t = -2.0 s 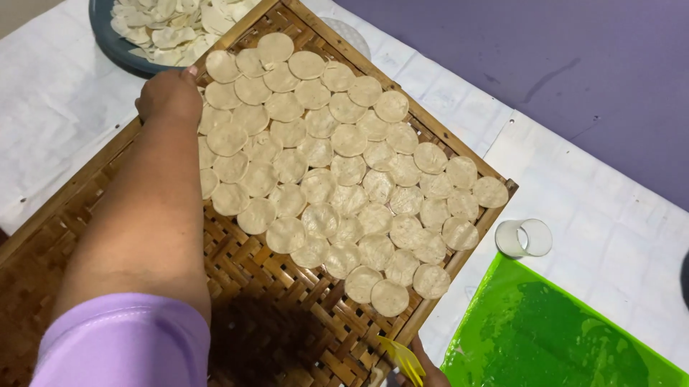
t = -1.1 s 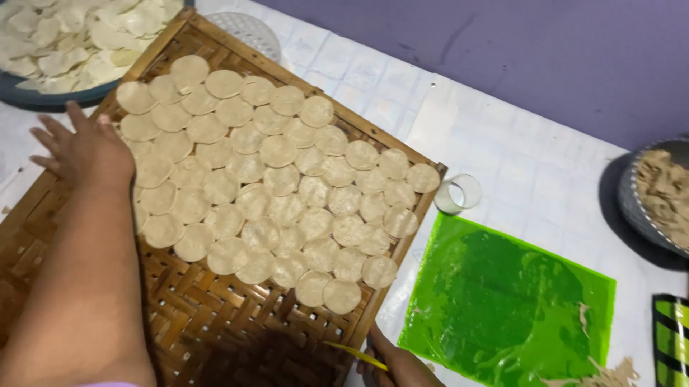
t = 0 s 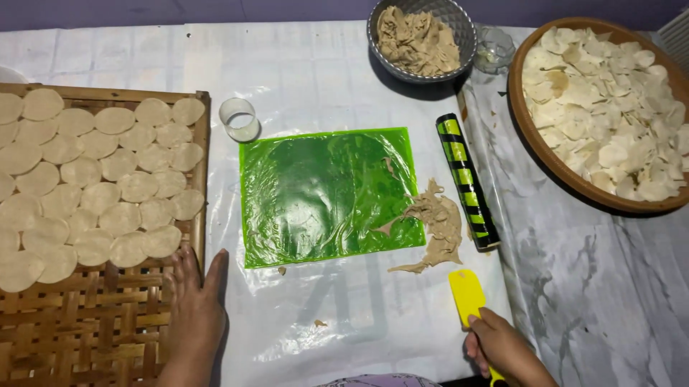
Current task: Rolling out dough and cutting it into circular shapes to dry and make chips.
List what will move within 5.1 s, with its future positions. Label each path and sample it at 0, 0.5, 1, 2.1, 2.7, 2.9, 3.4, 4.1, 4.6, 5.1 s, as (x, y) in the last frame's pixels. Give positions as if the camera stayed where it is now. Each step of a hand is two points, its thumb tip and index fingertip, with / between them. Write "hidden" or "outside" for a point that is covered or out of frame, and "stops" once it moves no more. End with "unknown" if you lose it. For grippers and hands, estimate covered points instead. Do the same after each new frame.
yellow plastic spatula: (474, 314) (462, 277) (369, 195) (346, 212) (427, 241) (427, 241) (427, 241) hidden hidden (436, 229)
green and black striped rolling pin: (467, 182) (467, 182) (467, 182) (467, 182) (467, 182) (466, 172) (458, 164) (344, 191) (342, 185) (341, 200)
piece of beige dough: (434, 227) (440, 220) (352, 171) (330, 194) (348, 194) (354, 196) (358, 191) (345, 191) (342, 184) (340, 187)
left hand: (192, 307)/(222, 251) (285, 286)/(271, 255) (289, 284)/(270, 258) (277, 272)/(264, 241) (331, 179)/(305, 153) (345, 179)/(335, 150) (348, 161)/(344, 138) (315, 164)/(306, 145) (310, 159)/(299, 137) (316, 211)/(305, 182)
right hand: (473, 316)/(466, 327) (456, 252)/(455, 261) (384, 232)/(374, 193) (370, 232)/(349, 210) (456, 210)/(492, 191) (460, 201)/(496, 185) (462, 204)/(480, 182) (354, 177)/(368, 152) (353, 162)/(367, 138) (439, 241)/(441, 221)

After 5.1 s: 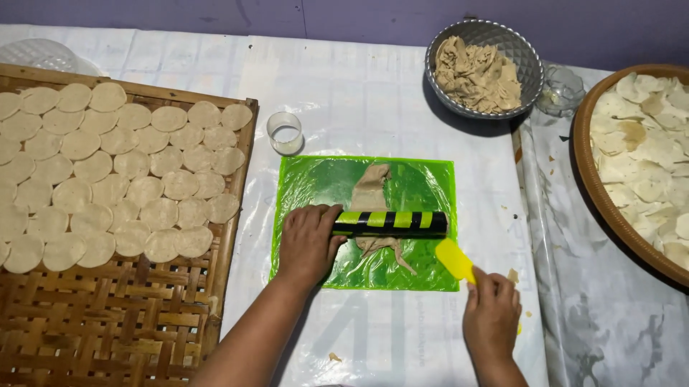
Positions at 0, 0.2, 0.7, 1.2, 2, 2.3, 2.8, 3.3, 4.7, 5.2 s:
yellow plastic spatula: (469, 274) (486, 252) (493, 272) stops
green and black striped rolling pin: (371, 224) (373, 208) (356, 202) (360, 208) (361, 198) (360, 199) (366, 209) (360, 239) (364, 297) (368, 342)
piece of beige dough: (372, 213) (372, 213) (369, 210) (367, 223) (365, 217) (365, 217) (365, 218) (363, 222) (360, 248) (365, 262)
left hand: (344, 235)/(337, 204) (347, 219)/(337, 194) (341, 212)/(339, 189) (342, 227)/(343, 193) (343, 188)/(333, 166) (343, 191)/(334, 170) (339, 170)/(331, 161) (332, 223)/(325, 193) (330, 268)/(318, 235) (318, 331)/(321, 305)
right hand: (470, 287)/(476, 266) (480, 254)/(486, 233) (375, 166)/(374, 157) (390, 208)/(402, 208) (388, 178)/(402, 158) (387, 188)/(404, 167) (396, 182)/(411, 165) (391, 218)/(404, 197) (390, 256)/(399, 231) (409, 346)/(408, 316)

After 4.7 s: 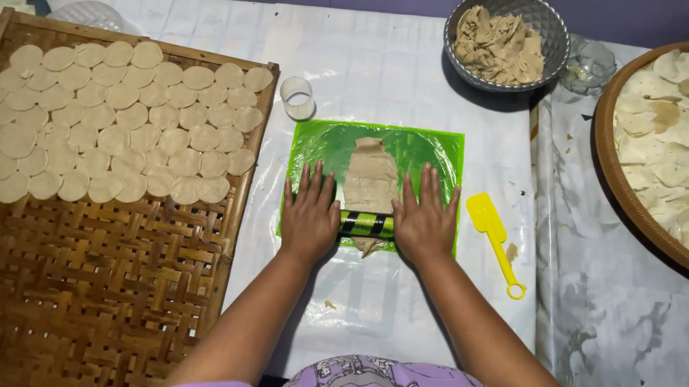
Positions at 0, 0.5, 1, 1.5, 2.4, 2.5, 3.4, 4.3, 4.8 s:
yellow plastic spatula: (495, 239) (495, 239) (495, 239) (495, 239) (501, 224) (497, 223) (491, 217) stops
green and black striped rolling pin: (366, 225) (365, 256) (377, 208) (386, 178) (349, 150) (359, 157) (376, 183) (371, 154) (464, 138)
clear plastic round cutter: (298, 98) (298, 98) (298, 98) (298, 98) (298, 98) (298, 98) (314, 53) outside outside
left hand: (339, 203)/(332, 174) (324, 254)/(328, 230) (352, 194)/(342, 164) (360, 153)/(352, 126) (336, 184)/(318, 173) (340, 191)/(325, 174) (321, 86)/(322, 74) (349, 135)/(347, 118) (371, 137)/(378, 125)
right hand: (395, 197)/(408, 178) (405, 278)/(407, 249) (401, 207)/(427, 182) (416, 154)/(423, 143) (504, 242)/(509, 219) (499, 242)/(506, 218) (404, 200)/(404, 169) (381, 161)/(398, 130) (470, 175)/(496, 146)

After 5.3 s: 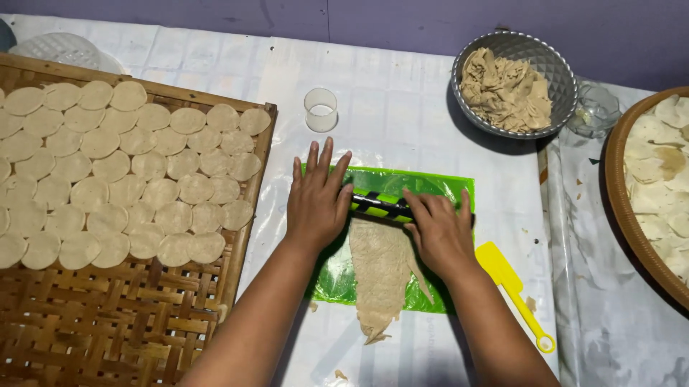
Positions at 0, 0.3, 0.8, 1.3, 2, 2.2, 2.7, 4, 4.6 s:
green and black striped rolling pin: (385, 206) (380, 210) (380, 220) (382, 177) (376, 236) (374, 217) (381, 171) (380, 289) (424, 288)
piece of beige dough: (380, 260) (380, 262) (377, 260) (379, 247) (376, 250) (375, 246) (377, 238) (384, 260) (383, 283)
left hand: (348, 184)/(348, 161) (349, 191)/(347, 173) (348, 213)/(340, 186) (347, 141)/(337, 125) (348, 236)/(345, 204) (351, 201)/(348, 176) (344, 127)/(336, 116) (350, 261)/(348, 227) (369, 361)/(363, 318)
right hand: (406, 226)/(407, 192) (393, 213)/(405, 185) (393, 234)/(419, 200) (398, 146)/(411, 144) (389, 256)/(416, 220) (393, 208)/(415, 184) (408, 117)/(420, 121) (400, 276)/(414, 243) (437, 348)/(460, 314)

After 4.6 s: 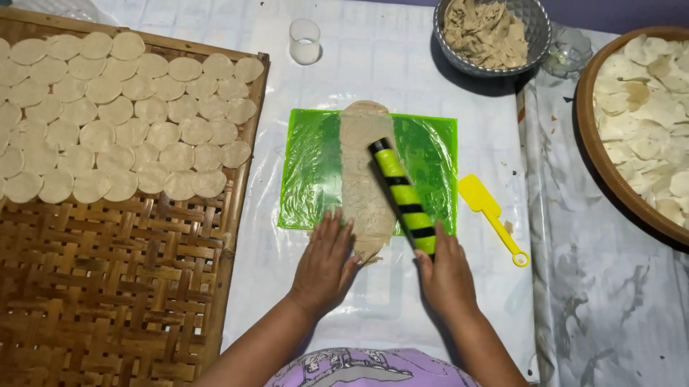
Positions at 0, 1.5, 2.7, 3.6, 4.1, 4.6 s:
yellow plastic spatula: (493, 216) (420, 238) (496, 222) stops
green and black striped rolling pin: (407, 204) (435, 193) (435, 212) (346, 204) (350, 179) (347, 157)
piece of beige dough: (367, 181) (367, 181) (367, 181) (359, 171) (357, 164) (355, 158)
left hand: (359, 259)/(353, 222) (369, 272)/(362, 245) (329, 194)/(327, 188) (316, 188)/(311, 168) (318, 142)/(312, 124) (313, 124)/(309, 106)
right hand: (419, 253)/(439, 224) (432, 233)/(416, 238) (445, 234)/(467, 217) (370, 218)/(366, 184) (368, 155)/(377, 139) (362, 152)/(379, 133)

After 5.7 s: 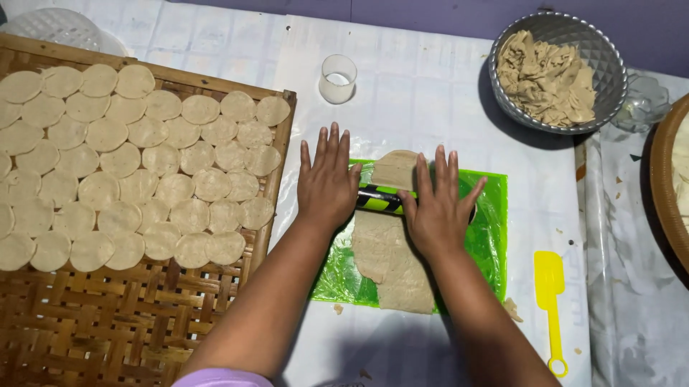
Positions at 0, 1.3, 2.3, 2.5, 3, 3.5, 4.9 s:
yellow plastic spatula: (551, 305) (551, 305) (551, 305) (551, 305) (561, 282) (422, 166) (432, 156)
green and black striped rolling pin: (388, 200) (402, 211) (388, 316) (383, 327) (393, 304) (397, 294) (403, 298)
left hand: (359, 162)/(345, 133) (352, 171)/(361, 140) (351, 317)/(344, 277) (334, 335)/(342, 305) (343, 310)/(354, 285) (360, 299)/(366, 269) (367, 301)/(368, 272)
right hand: (402, 189)/(420, 158) (425, 236)/(430, 201) (408, 339)/(425, 296) (498, 343)/(503, 313) (560, 308)/(567, 289) (417, 171)/(422, 173) (427, 161)/(433, 182)

